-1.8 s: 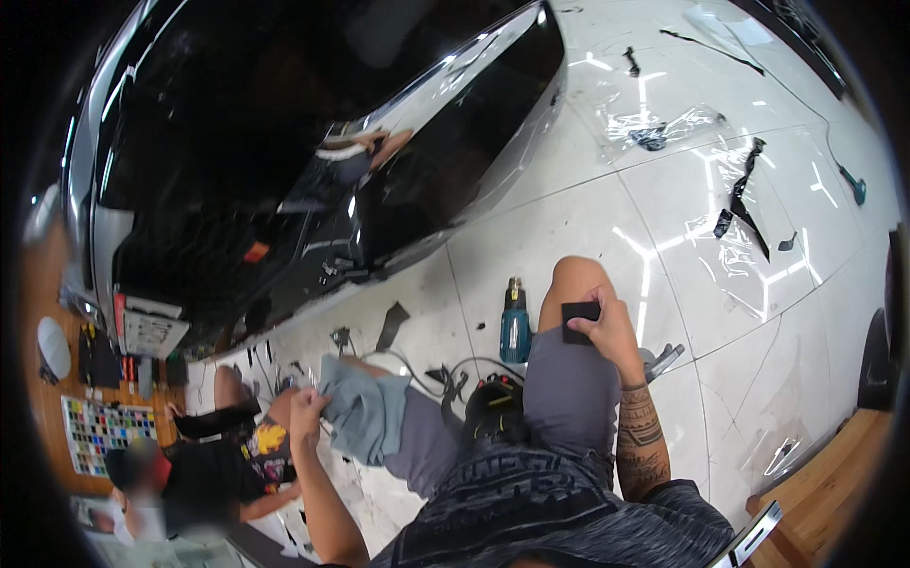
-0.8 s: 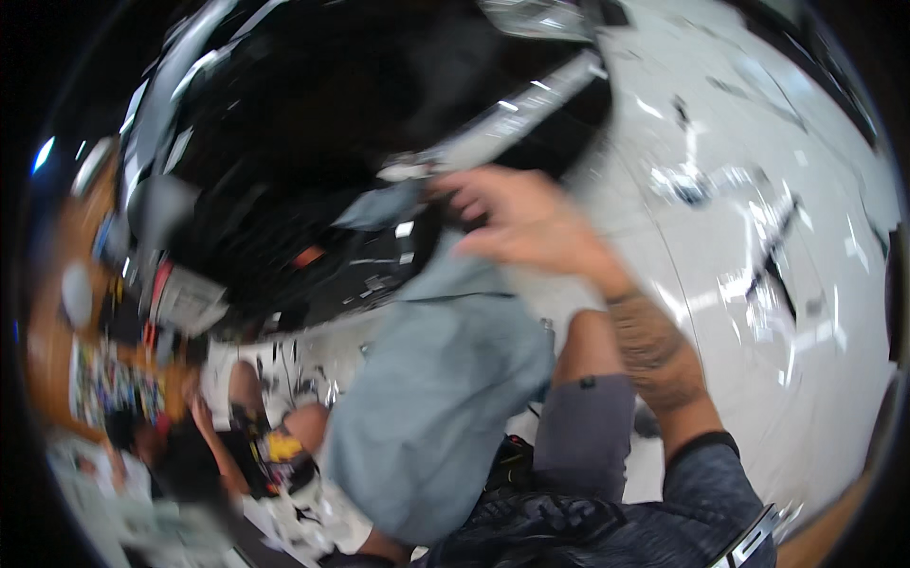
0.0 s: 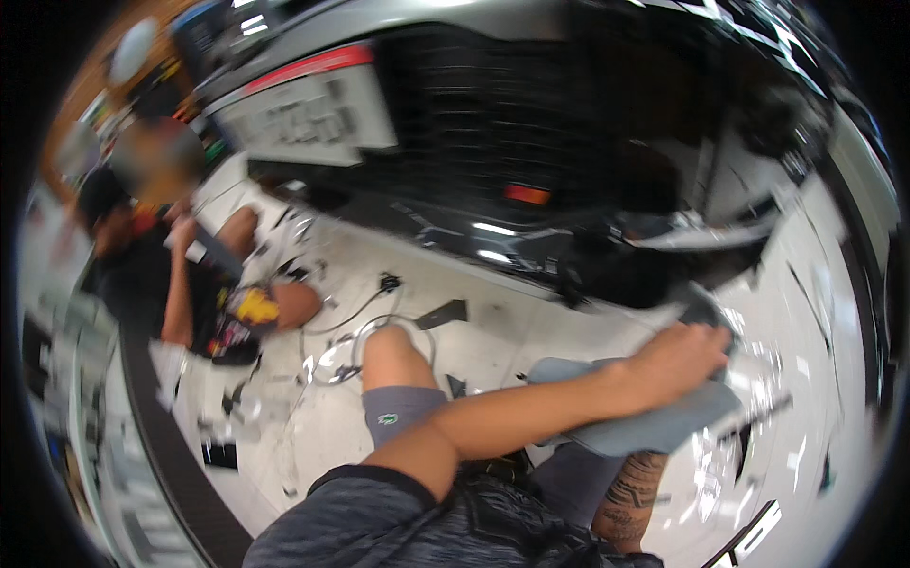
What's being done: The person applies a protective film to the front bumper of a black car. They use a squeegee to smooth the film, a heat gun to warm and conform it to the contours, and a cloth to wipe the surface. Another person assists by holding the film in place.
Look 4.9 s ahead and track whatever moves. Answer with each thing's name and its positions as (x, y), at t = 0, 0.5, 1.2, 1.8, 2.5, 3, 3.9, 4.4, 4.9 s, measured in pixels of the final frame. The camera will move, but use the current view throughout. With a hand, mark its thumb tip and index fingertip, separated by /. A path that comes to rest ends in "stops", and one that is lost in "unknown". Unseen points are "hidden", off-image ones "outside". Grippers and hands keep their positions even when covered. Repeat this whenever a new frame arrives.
gray microfiber cloth: (657, 412) (660, 380) (653, 317) (648, 307) (631, 296) (641, 303) (658, 183) (670, 207) (693, 125)
left hand: (714, 364)/(703, 353) (684, 333)/(679, 329) (673, 264)/(681, 240) (648, 267)/(670, 241) (655, 265)/(673, 244) (639, 260)/(672, 236) unknown
right hand: (650, 398)/(660, 385) (709, 361)/(703, 323) (685, 244)/(698, 242) (707, 223)/(716, 229) (700, 221)/(711, 219) (704, 231)/(705, 225) (696, 103)/(718, 52) (714, 109)/(724, 103) (671, 151)/(715, 86)

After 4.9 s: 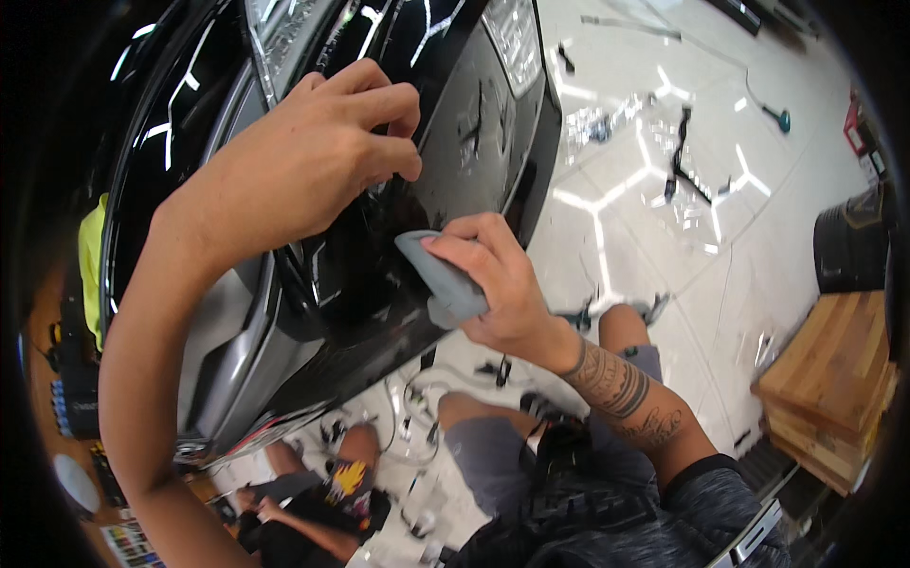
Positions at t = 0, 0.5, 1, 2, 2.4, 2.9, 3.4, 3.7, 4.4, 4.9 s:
gray microfiber cloth: (446, 281) (422, 274) (422, 311) (433, 306) (415, 293) (471, 332) (426, 306) (409, 291) (408, 273) (473, 335)
left hand: (371, 173)/(396, 163) (366, 191)/(374, 178) (389, 187)/(406, 183) (398, 188)/(412, 191) (394, 176)/(397, 180) (398, 201)/(425, 189) (394, 198)/(399, 199) (362, 186)/(364, 199) (379, 180)/(391, 186) (399, 189)/(414, 195)
right hand: (450, 292)/(433, 243) (424, 304)/(428, 235) (415, 329)/(421, 273) (434, 275)/(418, 231) (418, 307)/(404, 254) (452, 292)/(432, 243) (448, 323)/(417, 278) (423, 310)/(398, 259) (425, 296)/(412, 263) (376, 280)/(385, 255)

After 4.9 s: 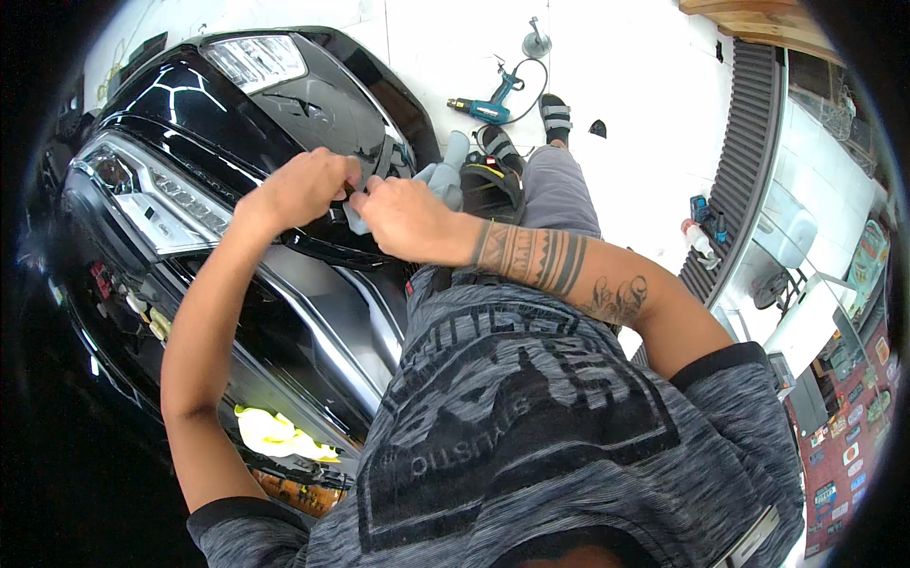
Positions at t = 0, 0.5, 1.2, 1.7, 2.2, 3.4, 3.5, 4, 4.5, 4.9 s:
gray microfiber cloth: (438, 185) (427, 184) (337, 201) (417, 230) (387, 275) (351, 388) stops
slim utility knife: hidden hidden hidden hidden hidden (352, 190) (348, 196) (351, 205) (336, 210) (347, 209)
left hand: (337, 187)/(345, 180) (333, 181)/(354, 167) (218, 200)/(224, 181) (380, 263)/(350, 211) (397, 302)/(366, 244) (288, 453)/(276, 405) (286, 456)/(275, 406) (287, 452)/(278, 408) stops
right hand: (379, 221)/(369, 209) (355, 214)/(346, 195) (347, 211)/(344, 197) (395, 213)/(401, 194) (637, 316)/(659, 305) (377, 205)/(374, 202) (372, 208)/(367, 203) (367, 217)/(367, 209) (357, 224)/(354, 217) (364, 218)/(364, 213)

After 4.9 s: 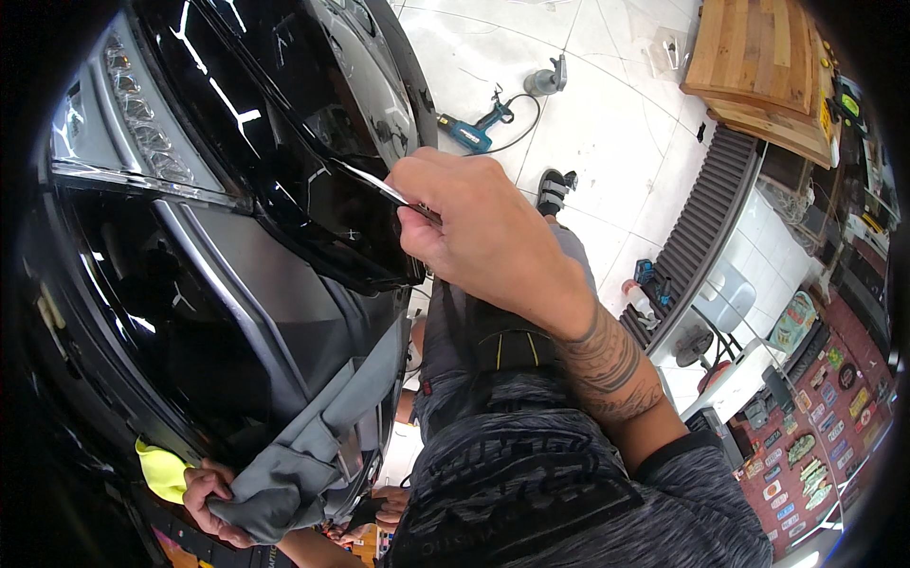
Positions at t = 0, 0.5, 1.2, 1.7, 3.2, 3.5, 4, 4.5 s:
gray microfiber cloth: (304, 454) (304, 456) (309, 449) (290, 434) (287, 432) (276, 431) (280, 433) (272, 437)
slim utility knife: (387, 190) (395, 193) (403, 180) (399, 184) (423, 196) (430, 193) (425, 184) (416, 171)
left hand: (229, 540)/(200, 473) (231, 540)/(198, 472) (218, 547)/(191, 477) (200, 542)/(167, 478) (196, 535)/(164, 473) (183, 536)/(155, 472) (189, 537)/(154, 474) (186, 544)/(155, 481)
right hand: (411, 213)/(414, 205) (420, 216)/(428, 211) (438, 202)/(446, 197) (430, 204)/(466, 207) (440, 205)/(463, 210) (444, 203)/(469, 204) (442, 192)/(469, 188) (439, 175)/(434, 171)

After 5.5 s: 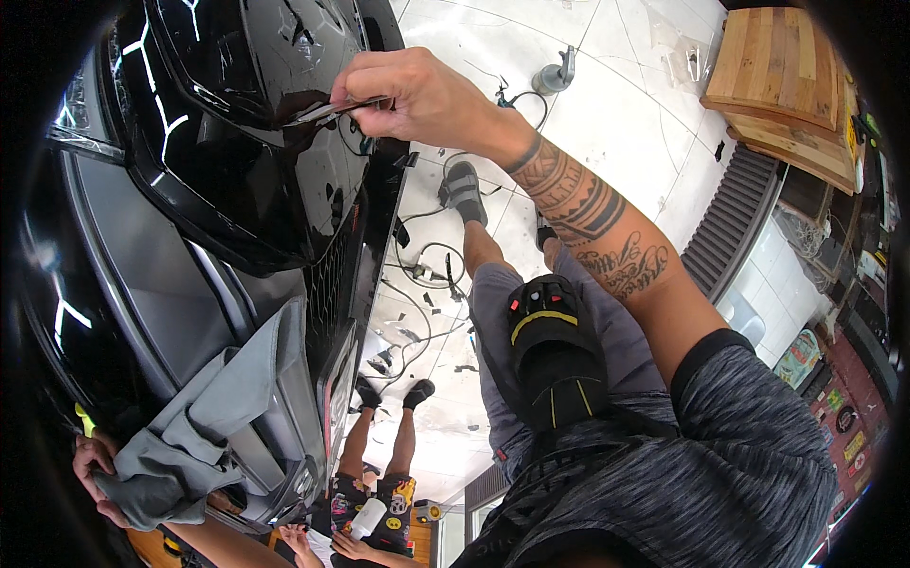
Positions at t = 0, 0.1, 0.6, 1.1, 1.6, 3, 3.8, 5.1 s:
gray microfiber cloth: (196, 433) (196, 429) (195, 432) (197, 411) (192, 430) (183, 443) (177, 452) (186, 442)
slim utility knife: (338, 109) (341, 108) (343, 108) (440, 40) (341, 80) (308, 84) (292, 145) outside
left hand: (98, 511)/(81, 445) (96, 503)/(78, 436) (96, 509)/(79, 442) (97, 478)/(85, 414) (106, 482)/(104, 418) (118, 491)/(117, 427) (119, 496)/(115, 421) (114, 487)/(110, 417)
right hand: (359, 112)/(350, 105) (361, 108)/(354, 102) (363, 107)/(355, 105) (450, 68)/(454, 114) (311, 134)/(320, 131) (311, 113)/(334, 108) (335, 144)/(323, 103) (626, 19)/(633, 12)

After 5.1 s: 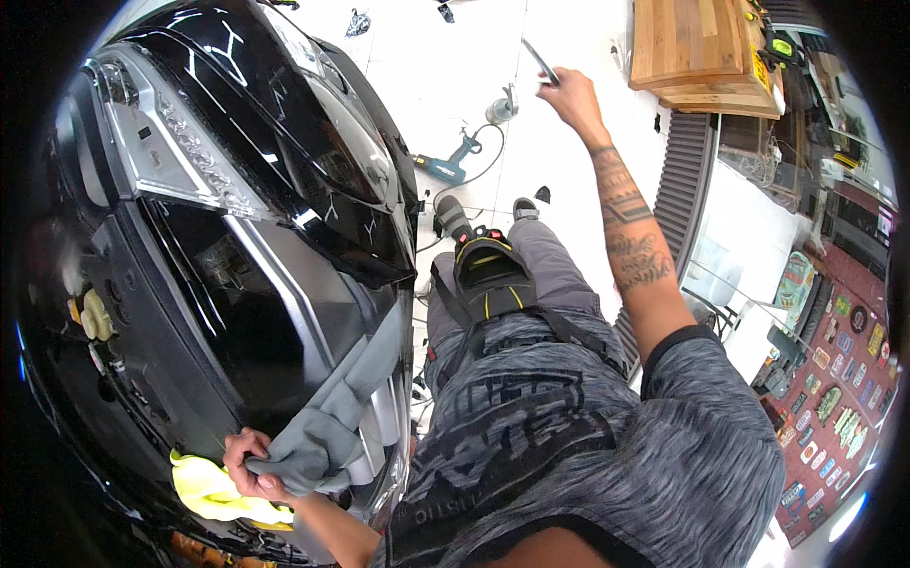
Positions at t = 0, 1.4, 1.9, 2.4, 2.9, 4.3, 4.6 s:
gray microfiber cloth: (330, 423) (511, 310) (450, 258) (463, 208) (432, 187) (426, 214) (407, 218)
left hand: (265, 481)/(246, 433) (523, 299)/(508, 302) (495, 279)/(480, 277) (449, 239)/(437, 239) (399, 239)/(411, 229) (413, 261)/(393, 250) (402, 251)/(388, 245)
right hand: (542, 80)/(545, 72) (786, 160)/(785, 137) (533, 139)/(522, 116) (460, 252)/(451, 217) (419, 230)/(401, 215) (423, 247)/(402, 226) (394, 242)/(379, 217)

